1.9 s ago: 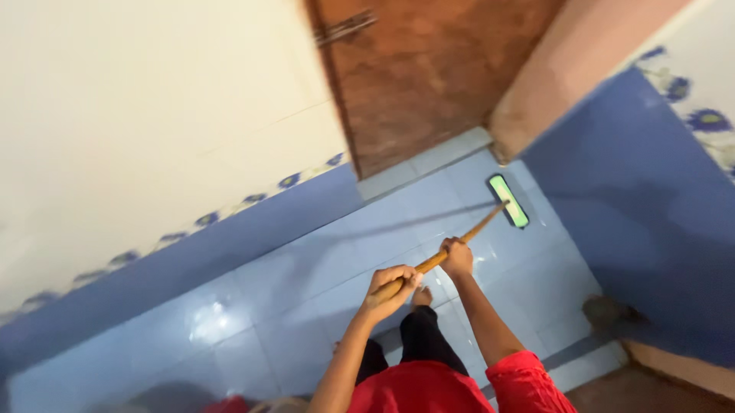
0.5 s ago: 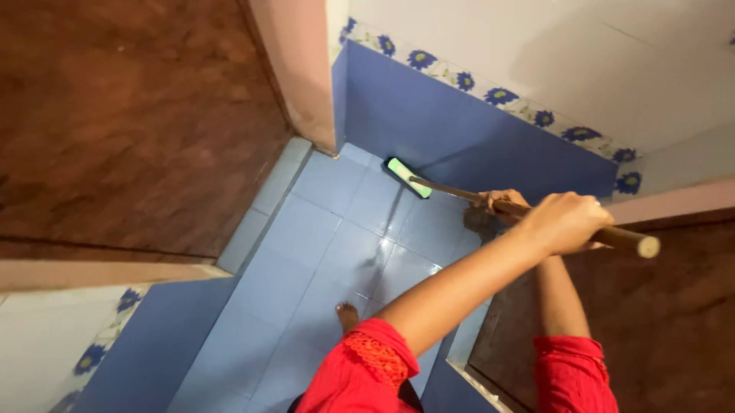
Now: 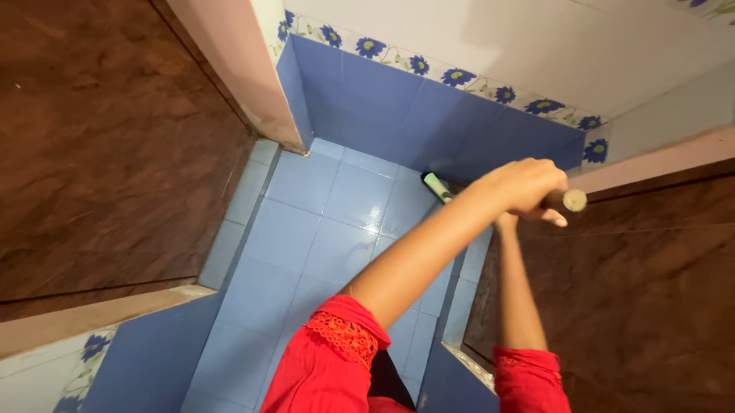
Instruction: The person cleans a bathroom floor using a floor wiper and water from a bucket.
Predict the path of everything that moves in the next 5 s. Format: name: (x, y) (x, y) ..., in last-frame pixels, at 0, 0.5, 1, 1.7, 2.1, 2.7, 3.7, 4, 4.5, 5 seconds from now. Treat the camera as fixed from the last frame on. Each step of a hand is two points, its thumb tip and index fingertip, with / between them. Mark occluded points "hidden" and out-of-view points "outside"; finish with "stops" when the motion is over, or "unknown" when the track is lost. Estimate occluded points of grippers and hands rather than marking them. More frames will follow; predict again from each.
green floor wiper with wooden handle: (448, 195) (441, 184) (435, 194) (551, 99) (422, 177) (272, 257) (145, 394) (136, 378) (205, 277) (188, 360)
left hand: (560, 227)/(549, 197) (593, 159)/(592, 127) (611, 132)/(605, 100) (560, 113)/(549, 91) (423, 166)/(417, 163) (231, 349)/(228, 352) outside outside (157, 389)/outside outside
right hand: (483, 187)/(489, 188) (494, 168)/(501, 174) (504, 159)/(512, 166) (488, 154)/(498, 158) (426, 185)/(429, 176) (286, 256)/(286, 258) (200, 340)/(187, 344) (193, 334)/(178, 338) (230, 283)/(219, 285) (227, 344)/(224, 347)

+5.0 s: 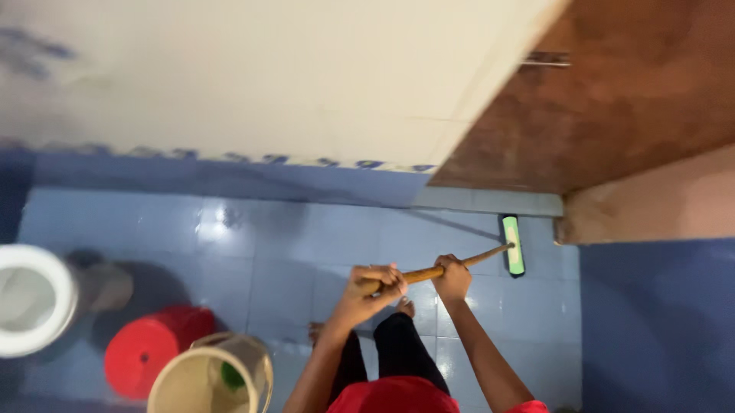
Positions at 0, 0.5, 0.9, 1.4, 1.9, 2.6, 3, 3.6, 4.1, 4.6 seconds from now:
green floor wiper with wooden handle: (459, 265) (170, 330) (53, 347) outside outside outside outside outside outside outside
left hand: (407, 289)/(396, 294) (74, 394)/outside outside outside outside outside outside outside outside outside
right hand: (439, 270)/(438, 269) (210, 312)/(215, 303) (112, 324)/(108, 316) (18, 318)/(46, 316) (9, 300)/(26, 288) (17, 292)/(30, 283) (41, 281)/(48, 273) (59, 272)/(55, 270) outside outside

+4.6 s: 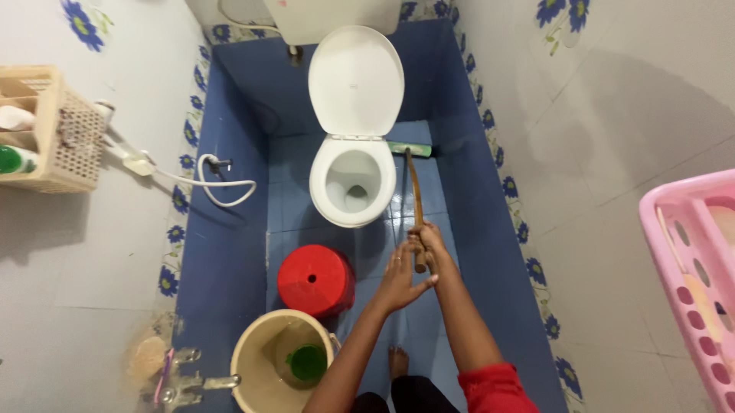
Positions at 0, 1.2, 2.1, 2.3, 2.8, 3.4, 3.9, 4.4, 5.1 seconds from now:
green floor wiper with wooden handle: (417, 204) (428, 168) (430, 169) (425, 181) (422, 192) (426, 196) (403, 189) (404, 193) (400, 242)
left hand: (439, 278)/(416, 242) (395, 262)/(396, 263) (382, 265)/(384, 267) (386, 268)/(388, 270) (378, 268)/(381, 268) (398, 283)/(403, 265) (423, 211)/(423, 205) (418, 157)/(408, 184) (413, 276)/(401, 295)
right hand: (412, 226)/(410, 223) (432, 192)/(431, 188) (437, 197)/(434, 191) (436, 217)/(433, 211) (427, 226)/(424, 231) (437, 222)/(425, 223) (401, 220)/(400, 191) (394, 200)/(405, 192) (389, 244)/(397, 248)

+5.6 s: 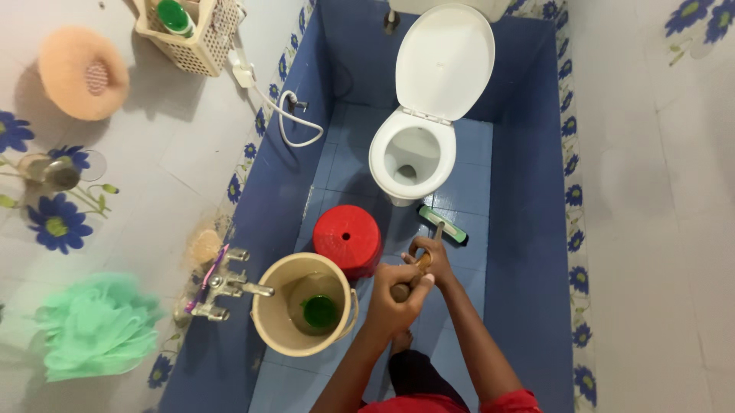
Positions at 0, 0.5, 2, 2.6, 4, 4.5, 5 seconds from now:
green floor wiper with wooden handle: (431, 250) (376, 340) outside outside outside outside outside
left hand: (428, 279)/(411, 297) (338, 352)/(328, 347) outside outside outside outside (371, 400)/(348, 400)
right hand: (402, 256)/(417, 257) (361, 318)/(374, 324) outside outside outside outside (416, 406)/outside

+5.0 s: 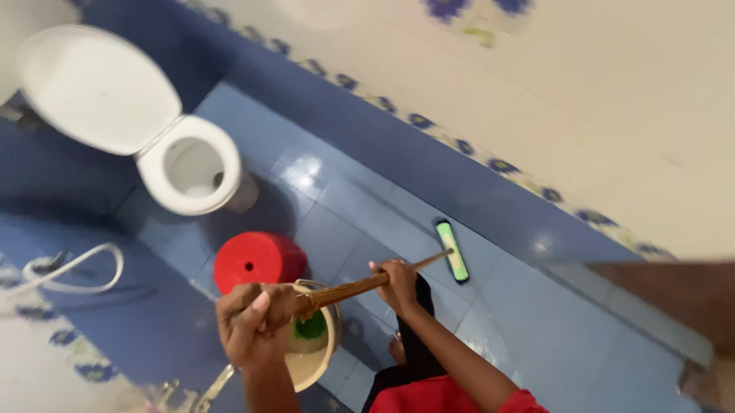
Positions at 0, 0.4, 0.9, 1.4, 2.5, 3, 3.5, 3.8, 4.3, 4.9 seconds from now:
green floor wiper with wooden handle: (377, 281) (299, 218) (292, 267) (469, 400) outside outside outside outside outside outside
left hand: (258, 302)/(250, 325) (195, 282)/(206, 283) (274, 373)/(295, 388) outside outside outside outside outside outside outside
right hand: (369, 265)/(378, 276) (299, 219)/(313, 222) (298, 269)/(305, 263) (459, 377)/(456, 369) (484, 399)/(474, 385) outside outside outside outside outside

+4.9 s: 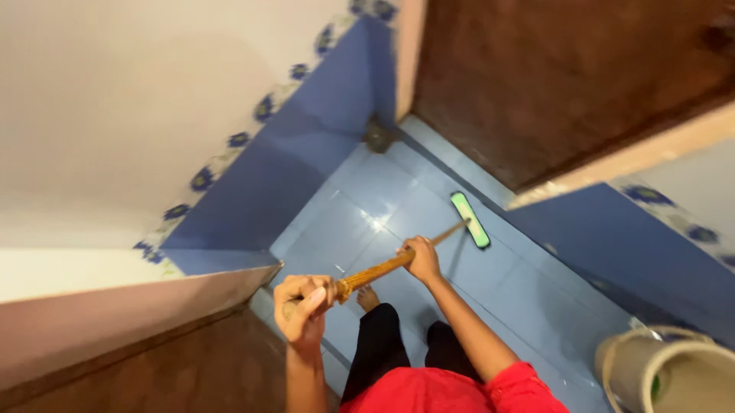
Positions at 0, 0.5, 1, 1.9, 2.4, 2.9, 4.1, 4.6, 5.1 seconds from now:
green floor wiper with wooden handle: (402, 259) (221, 290) (224, 272) (479, 271) (585, 320) (633, 330) outside outside outside
left hand: (318, 294)/(306, 312) (59, 399)/outside (74, 375)/(65, 387) (389, 209)/(396, 216) (576, 268)/(547, 271) (668, 236)/(651, 231) outside outside outside
right hand: (398, 251)/(405, 252) (247, 289)/(255, 281) (258, 272)/(257, 264) (456, 271)/(480, 258) (539, 301)/(545, 310) (579, 313)/(584, 310) outside outside outside

